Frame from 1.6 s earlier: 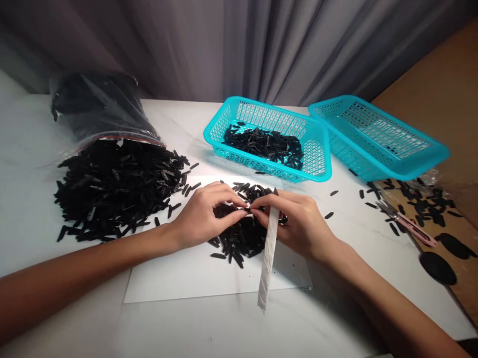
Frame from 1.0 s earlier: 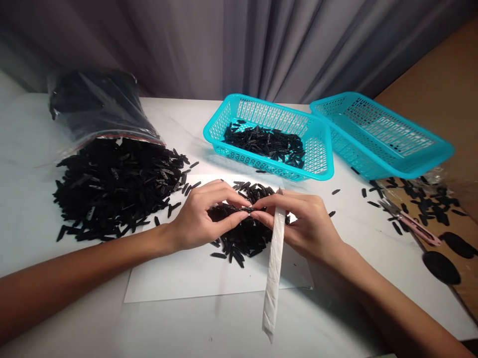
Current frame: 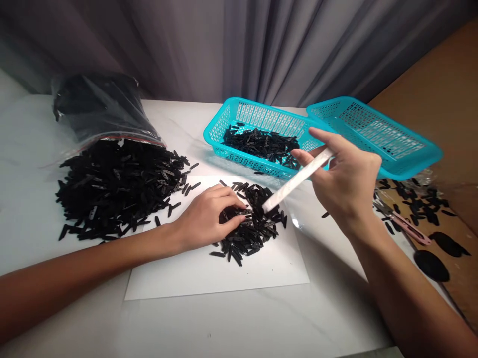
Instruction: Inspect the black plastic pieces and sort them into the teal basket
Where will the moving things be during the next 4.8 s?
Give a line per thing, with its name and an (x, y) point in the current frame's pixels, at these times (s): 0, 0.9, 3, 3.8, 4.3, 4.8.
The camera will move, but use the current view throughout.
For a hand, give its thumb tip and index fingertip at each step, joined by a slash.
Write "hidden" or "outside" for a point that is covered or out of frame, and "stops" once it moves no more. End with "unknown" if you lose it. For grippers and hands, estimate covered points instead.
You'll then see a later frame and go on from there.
white paper-wrapped blade tool: (299, 179) (263, 247) hidden (268, 251) (271, 253) (270, 248)
left hand: (244, 218)/(245, 210) (244, 207)/(245, 204) (242, 214)/(241, 217) (244, 209)/(244, 205) (243, 204)/(241, 208) (240, 204)/(241, 212)
right hand: (293, 154)/(299, 140) (254, 206)/(254, 208) unknown

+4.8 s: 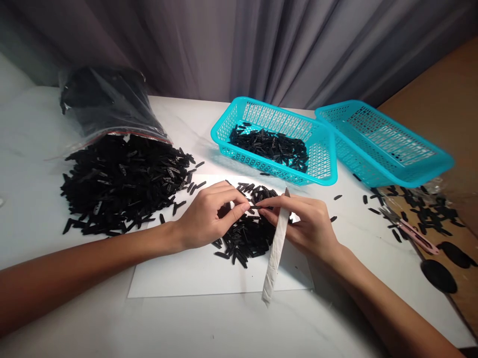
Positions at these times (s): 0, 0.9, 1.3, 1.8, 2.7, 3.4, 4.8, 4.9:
white paper-wrapped blade tool: (276, 251) (274, 251) (291, 239) (276, 234) hidden (248, 240) (325, 226) (336, 227)
small pile of black plastic pieces: (247, 229) (247, 229) (253, 228) (244, 227) (245, 226) (239, 222) (251, 214) (251, 214)
left hand: (248, 205)/(247, 212) (248, 221)/(249, 217) (261, 237)/(256, 189) (252, 231)/(238, 175) (254, 255)/(246, 185) (244, 205)/(240, 196) (260, 186)/(265, 183) (259, 185)/(265, 182)
right hand: (261, 210)/(258, 208) (260, 213)/(257, 205) (273, 196)/(266, 193) (252, 238)/(254, 181) unknown

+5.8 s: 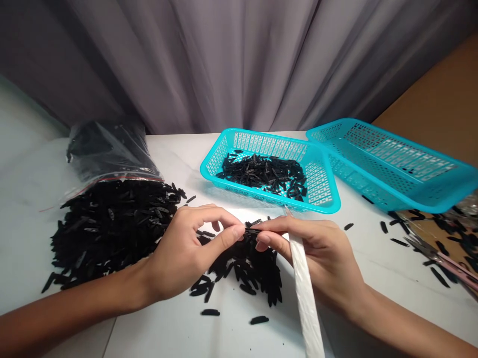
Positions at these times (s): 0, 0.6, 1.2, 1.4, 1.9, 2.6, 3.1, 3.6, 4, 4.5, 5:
white paper-wrapped blade tool: (305, 293) (299, 280) (328, 284) (330, 285) (339, 286) (363, 284) (336, 296) (298, 294) (294, 293) (290, 293) (294, 286)
black plastic piece: (252, 230) (272, 207) hidden hidden hidden hidden hidden hidden hidden hidden hidden
left hand: (242, 227)/(246, 240) (241, 225)/(247, 229) (248, 228)/(252, 224) (247, 227)/(247, 224) (248, 228)/(246, 228) (245, 225)/(245, 232) (244, 240)/(250, 238) (243, 232)/(247, 229) (242, 233)/(247, 230) (243, 230)/(244, 225) (235, 230)/(242, 235)
right hand: (259, 235)/(254, 241) (278, 207)/(275, 205) (253, 225)/(251, 228) (254, 230)/(254, 228) (259, 226)/(259, 239) (260, 215)/(266, 243) (265, 219)/(259, 216) (254, 237)/(250, 237) (252, 239)/(252, 238) (256, 238)/(258, 240) (258, 235)/(261, 234)

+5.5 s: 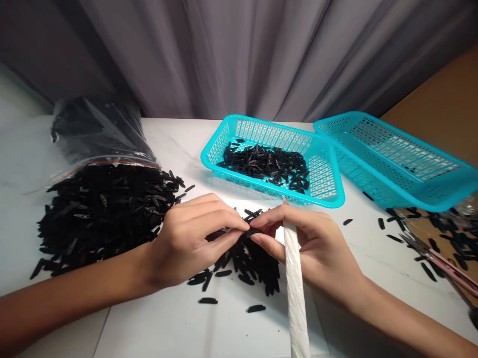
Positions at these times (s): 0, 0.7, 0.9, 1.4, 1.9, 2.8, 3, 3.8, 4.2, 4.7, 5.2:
white paper-wrapped blade tool: (295, 286) (302, 284) (301, 283) (297, 285) (297, 280) (274, 273) (279, 281) (303, 282) (305, 282) (298, 276) (298, 281)
black plastic piece: (252, 231) (255, 228) (255, 228) (256, 223) (251, 151) hidden hidden hidden hidden hidden hidden
black plastic piece: hidden hidden hidden hidden hidden (250, 223) (252, 223) (254, 215) (259, 212) (262, 209) (262, 208)
left hand: (240, 226)/(251, 233) (249, 232)/(247, 231) (248, 232)/(244, 230) (248, 214)/(249, 211) (249, 159)/(248, 151) (247, 225)/(252, 224) (252, 225)/(252, 226) (258, 221)/(254, 221) (264, 220)/(259, 219) (264, 216)/(271, 211) (267, 214)/(267, 211)
right hand: (253, 234)/(252, 230) (260, 231)/(260, 226) (260, 232)/(261, 227) (259, 229)/(263, 226) (270, 212)/(275, 218) (259, 228)/(256, 221) (260, 225)/(259, 222) (272, 217)/(275, 214) (271, 219)/(278, 216) (272, 218)/(280, 212) (274, 214)/(278, 213)

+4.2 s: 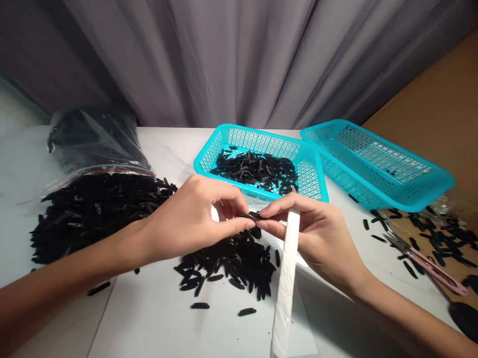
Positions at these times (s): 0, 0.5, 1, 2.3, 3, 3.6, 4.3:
white paper-wrapped blade tool: (286, 280) (280, 275) (281, 280) (312, 284) (299, 282) (284, 283) (293, 285)
left hand: (251, 223)/(246, 223) (251, 219)/(258, 214) (253, 218)/(254, 215) (262, 219)/(260, 216) (255, 222)/(246, 221) (247, 222)/(248, 226) (249, 228)/(245, 222)

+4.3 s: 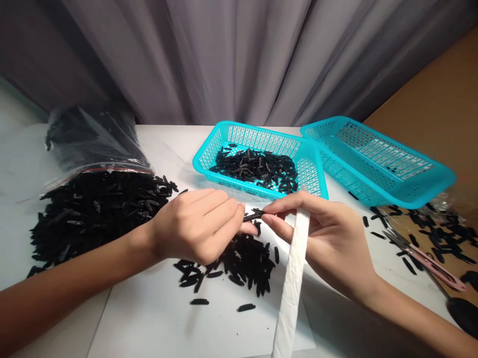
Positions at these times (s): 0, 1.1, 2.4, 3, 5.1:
white paper-wrapped blade tool: (292, 280) (299, 278) (294, 277) (291, 273) (315, 231)
black plastic piece: (254, 216) (256, 206) (258, 206) (257, 209) hidden
left hand: (248, 225)/(245, 219) (246, 195)/(246, 179) (251, 204)/(245, 214) (243, 187)/(241, 195) unknown
right hand: (264, 216)/(267, 219) (258, 211)/(263, 212) (262, 213)/(266, 208) (264, 210)/(265, 205) (283, 180)/(276, 179)

